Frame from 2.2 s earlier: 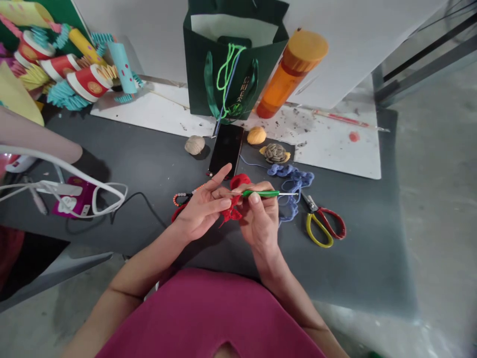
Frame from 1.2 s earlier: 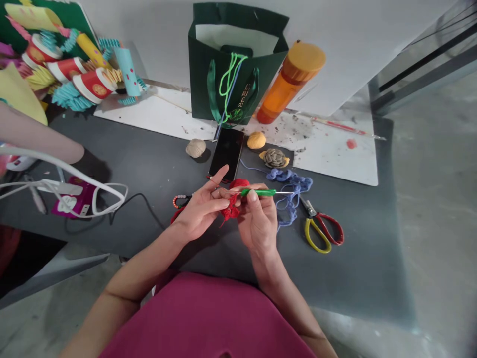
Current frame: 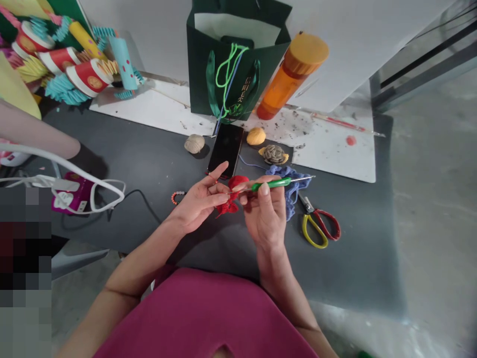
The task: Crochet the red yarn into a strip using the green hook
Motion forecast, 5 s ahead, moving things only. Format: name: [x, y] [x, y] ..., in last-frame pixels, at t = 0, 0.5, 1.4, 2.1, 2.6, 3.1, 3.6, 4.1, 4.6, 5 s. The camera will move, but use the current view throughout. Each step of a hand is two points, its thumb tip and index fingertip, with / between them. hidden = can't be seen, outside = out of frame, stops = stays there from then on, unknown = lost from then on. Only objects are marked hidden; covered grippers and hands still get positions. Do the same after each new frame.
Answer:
green crochet hook: [270, 184] [253, 212] [278, 197] [275, 190] [263, 195] [269, 202] [277, 192] [285, 212] [279, 189] [269, 205]
red yarn crochet piece: [228, 203] [233, 199] [225, 202] [226, 203] [230, 206] [229, 203] [228, 203] [241, 220] [237, 207] [235, 202]
left hand: [230, 196]/[229, 166] [232, 198]/[216, 153] [230, 195]/[229, 165] [228, 192]/[231, 170] [233, 198]/[231, 168] [230, 191]/[227, 168] [229, 192]/[229, 174] [239, 220]/[236, 173] [244, 198]/[210, 141] [240, 194]/[208, 145]
right hand: [262, 183]/[256, 186] [235, 197]/[235, 197] [258, 195]/[255, 194] [263, 189]/[258, 190] [246, 194]/[244, 193] [253, 196]/[250, 193] [269, 188]/[263, 192] [271, 212]/[267, 210] [268, 189]/[263, 188] [249, 198]/[253, 197]

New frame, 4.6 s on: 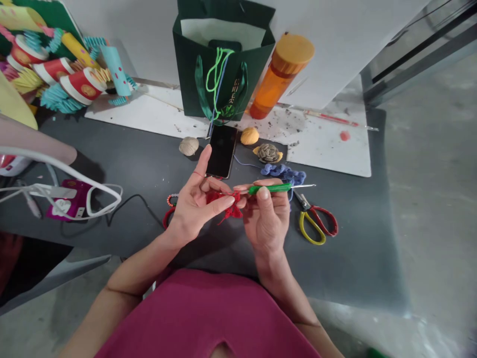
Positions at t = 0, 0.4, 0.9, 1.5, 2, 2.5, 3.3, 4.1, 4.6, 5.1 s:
green crochet hook: [269, 188] [260, 204] [254, 208] [277, 195] [278, 195] [272, 188] [249, 211] [268, 186] stops
red yarn crochet piece: [230, 207] [228, 203] [228, 206] [221, 206] [219, 209] [221, 211] [226, 213] [220, 214] stops
left hand: [236, 198]/[202, 143] [231, 194]/[201, 147] [231, 196]/[213, 157] [224, 196]/[218, 159] [222, 198]/[220, 159] [226, 201]/[224, 161] [232, 199]/[220, 159] [227, 200]/[227, 170] [228, 201]/[230, 171] [230, 202]/[234, 173]
right hand: [258, 188]/[254, 188] [240, 198]/[245, 197] [237, 199]/[240, 198] [261, 193]/[259, 193] [262, 194]/[261, 194] [262, 187]/[256, 190] [233, 202]/[234, 200] [261, 186]/[254, 190] stops

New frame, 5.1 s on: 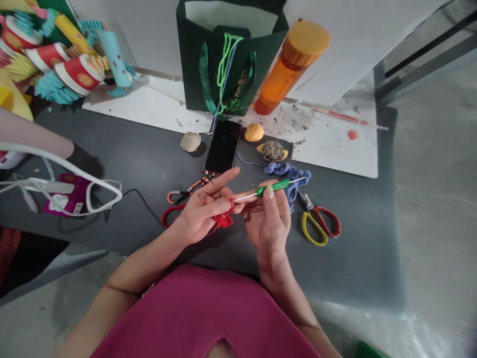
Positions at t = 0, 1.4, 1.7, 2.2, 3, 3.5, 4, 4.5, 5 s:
green crochet hook: [273, 187] [268, 202] [285, 198] [265, 189] [264, 194] [263, 197] [263, 195] [259, 214] [277, 188]
red yarn crochet piece: [224, 218] [228, 216] [223, 215] [234, 206] [235, 205] [237, 209] [238, 207] [238, 207] [234, 214]
left hand: [234, 203]/[239, 172] [236, 202]/[237, 173] [232, 202]/[237, 175] [240, 210]/[234, 168] [242, 207]/[221, 155] [243, 211]/[227, 159] [241, 208]/[233, 164] [241, 207]/[231, 164] [237, 210]/[238, 172]
right hand: [264, 186]/[257, 190] [250, 199]/[249, 197] [273, 194]/[268, 196] [253, 188]/[249, 190] [244, 192]/[247, 192] [243, 196]/[244, 197] [247, 192]/[251, 194] [242, 200]/[247, 201] [264, 190]/[262, 190]

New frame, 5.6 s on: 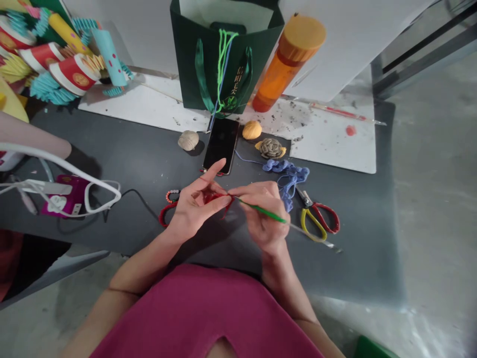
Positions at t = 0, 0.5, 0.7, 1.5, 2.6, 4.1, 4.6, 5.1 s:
green crochet hook: [267, 213] [281, 197] [274, 184] [265, 208] [273, 206] [274, 194] [268, 190] [254, 192]
red yarn crochet piece: [221, 201] [223, 206] [223, 209] [230, 203] [238, 219] [220, 205] [214, 208] [221, 206]
left hand: [232, 200]/[226, 161] [229, 196]/[230, 167] [229, 197]/[232, 170] [229, 196]/[226, 160] [236, 219]/[237, 176] [223, 199]/[218, 155] [218, 202]/[223, 164] [225, 198]/[220, 160]
right hand: [239, 202]/[237, 201] [259, 194]/[261, 192] [261, 188]/[256, 189] [245, 200]/[249, 199] [262, 207]/[262, 206] [262, 191]/[256, 194] [260, 188]/[252, 194] [240, 191]/[242, 192]

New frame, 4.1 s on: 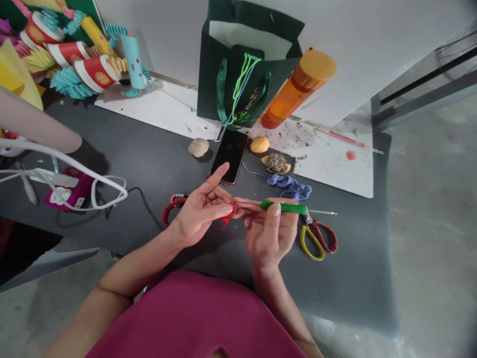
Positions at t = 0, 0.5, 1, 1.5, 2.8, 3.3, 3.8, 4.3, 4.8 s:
green crochet hook: [283, 208] [278, 203] [265, 204] [262, 210] [269, 201] [254, 221] [286, 211] [267, 202] [257, 204]
left hand: [234, 208]/[230, 164] [231, 210]/[237, 173] [236, 207]/[232, 169] [231, 203]/[232, 171] [233, 207]/[234, 175] [235, 205]/[235, 173] [233, 207]/[237, 178] [241, 213]/[240, 177] [238, 206]/[232, 171]
right hand: [272, 203]/[265, 205] [270, 201]/[261, 205] [252, 202]/[251, 203] [246, 205]/[246, 203] [261, 199]/[257, 200] [238, 210]/[239, 209] [273, 207]/[267, 207] [256, 199]/[252, 202] [236, 199]/[240, 198]

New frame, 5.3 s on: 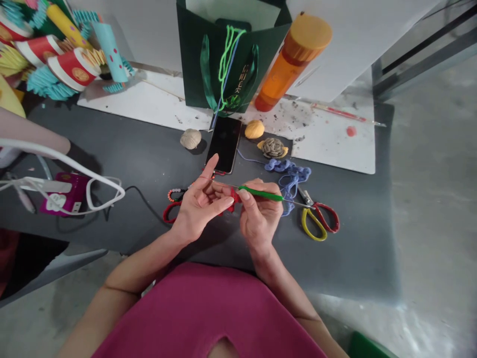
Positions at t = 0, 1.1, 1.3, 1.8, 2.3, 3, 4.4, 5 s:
green crochet hook: [261, 194] [262, 191] [257, 202] [251, 203] [262, 182] [260, 193] [244, 215] [263, 186]
red yarn crochet piece: [233, 200] [239, 205] [232, 199] [234, 203] [226, 205] [232, 207] [220, 207] [231, 210]
left hand: [236, 199]/[216, 153] [237, 203]/[215, 151] [237, 202]/[211, 151] [236, 204]/[220, 156] [227, 198]/[226, 159] [232, 199]/[231, 164] [225, 193]/[229, 169] [230, 203]/[235, 174]
right hand: [238, 190]/[244, 191] [244, 190]/[247, 190] [237, 195]/[240, 195] [236, 194]/[242, 194] [250, 184]/[250, 183] [244, 189]/[249, 193] [229, 204]/[226, 202] [250, 188]/[248, 187]

